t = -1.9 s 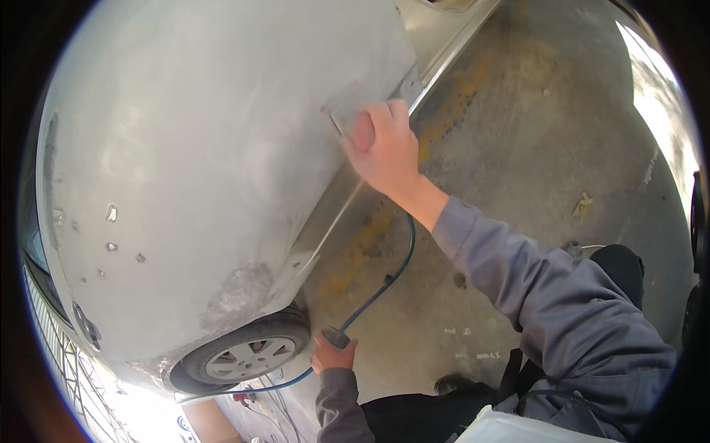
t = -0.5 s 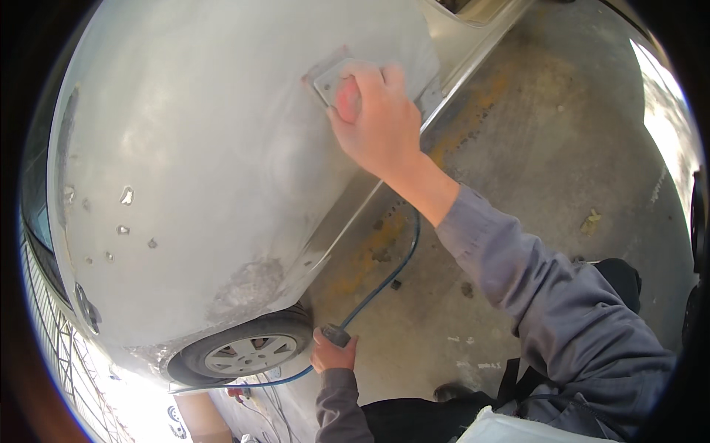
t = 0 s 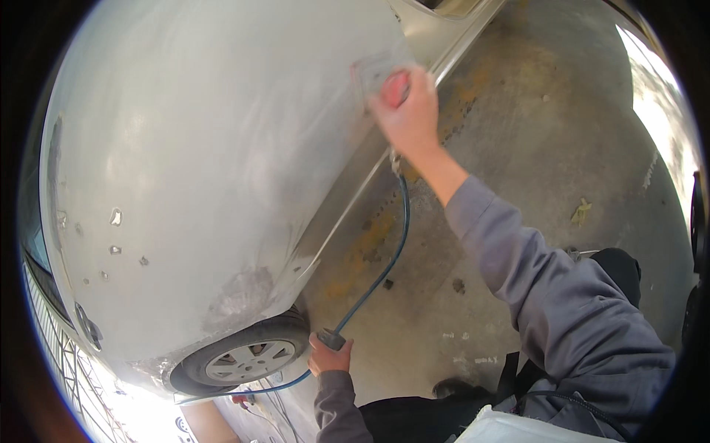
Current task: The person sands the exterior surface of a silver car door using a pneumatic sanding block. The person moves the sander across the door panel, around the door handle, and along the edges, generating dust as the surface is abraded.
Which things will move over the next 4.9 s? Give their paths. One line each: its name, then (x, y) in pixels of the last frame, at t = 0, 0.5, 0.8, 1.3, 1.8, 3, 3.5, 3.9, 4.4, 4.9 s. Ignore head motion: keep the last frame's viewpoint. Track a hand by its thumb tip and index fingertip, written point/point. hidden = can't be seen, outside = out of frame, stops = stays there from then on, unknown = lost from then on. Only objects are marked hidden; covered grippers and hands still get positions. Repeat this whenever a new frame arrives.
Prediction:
pneumatic sander with red top: (387, 85) (322, 190) (374, 135) (391, 111) (303, 220) (303, 227) (395, 104) (340, 184) (405, 101) (396, 105)
blue air hose with black fitting: (331, 339) (334, 342) (332, 342) (326, 342) (330, 356) (334, 354) (325, 348) stops
left hand: (352, 342)/(314, 334) (354, 348)/(318, 337) (352, 345)/(315, 336) (346, 344)/(309, 336) (349, 360)/(313, 352) (354, 359)/(319, 349) (344, 349)/(307, 341) stops
right hand: (374, 97)/(395, 72) (331, 207)/(325, 196) (372, 145)/(385, 119) (375, 124)/(404, 97) (311, 235)/(305, 223) (316, 246)/(307, 243) (379, 116)/(403, 91) (342, 200)/(346, 173) (387, 105)/(414, 88) (376, 112)/(407, 91)

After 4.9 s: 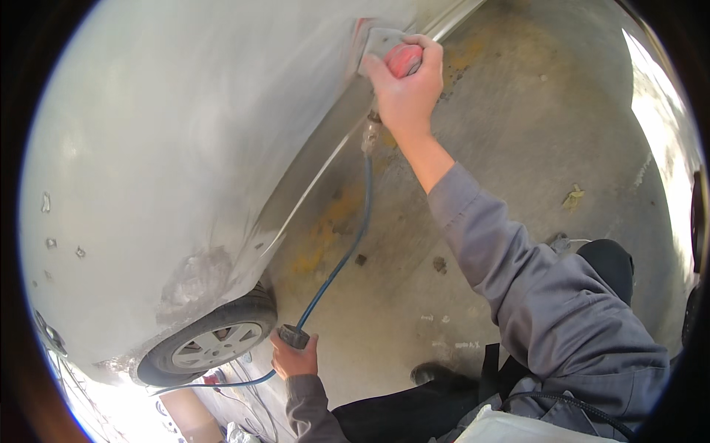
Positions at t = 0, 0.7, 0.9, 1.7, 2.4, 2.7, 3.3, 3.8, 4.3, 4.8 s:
pneumatic sander with red top: (390, 54) (374, 77) (359, 87) (307, 145) (300, 160) (262, 199) (377, 62) (408, 35) (363, 83) (308, 146)
blue air hose with black fitting: (293, 336) (294, 340) (297, 343) (301, 348) (301, 355) (303, 354) (286, 345) (280, 337) (287, 346) (292, 354)
left hand: (314, 339)/(274, 330) (316, 343)/(276, 335) (317, 344)/(278, 336) (320, 351)/(284, 343) (321, 359)/(286, 351) (322, 358)/(287, 349) (307, 347)/(268, 338) (302, 339)/(260, 332) (307, 348)/(268, 340) (312, 357)/(276, 349)
right hand: (365, 60)/(405, 40) (346, 86)/(387, 63) (336, 95)/(375, 71) (294, 154)/(320, 127) (282, 175)/(303, 152) (259, 215)/(263, 196) (353, 68)/(395, 46) (387, 37)/(426, 23) (340, 92)/(380, 66) (292, 161)/(319, 135)

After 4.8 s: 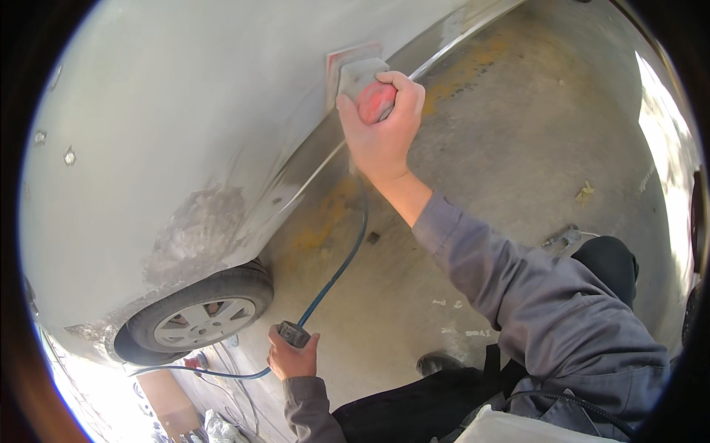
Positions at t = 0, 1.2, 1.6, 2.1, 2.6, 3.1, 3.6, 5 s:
pneumatic sander with red top: (364, 86) (419, 41) (460, 20) (397, 57) (330, 113) (308, 121) (457, 11) (436, 42)
blue air hose with black fitting: (293, 333) (289, 322) (280, 317) (289, 327) (293, 335) (295, 334) (279, 317) (281, 393)
left hand: (316, 338)/(276, 327) (311, 327)/(270, 316) (304, 318)/(259, 309) (311, 330)/(270, 318) (316, 340)/(277, 329) (317, 338)/(277, 325) (301, 319)/(258, 309) (300, 390)/(284, 384)
right hand: (341, 101)/(379, 76) (396, 46)/(437, 28) (440, 17)/(475, 12) (373, 68)/(414, 46) (315, 131)/(342, 105) (303, 143)/(315, 120) (441, 7)/(475, 3) (427, 35)/(448, 42)

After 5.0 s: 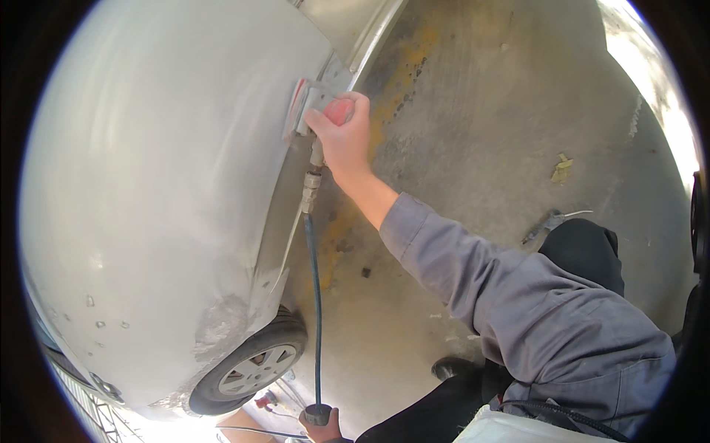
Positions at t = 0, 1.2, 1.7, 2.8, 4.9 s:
pneumatic sander with red top: (322, 111) (293, 176) (271, 268) (275, 223) (274, 253)
blue air hose with black fitting: (318, 413) (279, 428) (248, 428) (278, 435) (269, 439)
left hand: (332, 409)/(320, 406) (294, 421)/(262, 429) (250, 425)/(248, 426) (290, 426)/(278, 427) (274, 429)/(261, 438)
right hand: (307, 114)/(337, 98) (285, 175)/(311, 155) (263, 271)/(283, 255) (265, 224)/(287, 207) (265, 255)/(285, 239)

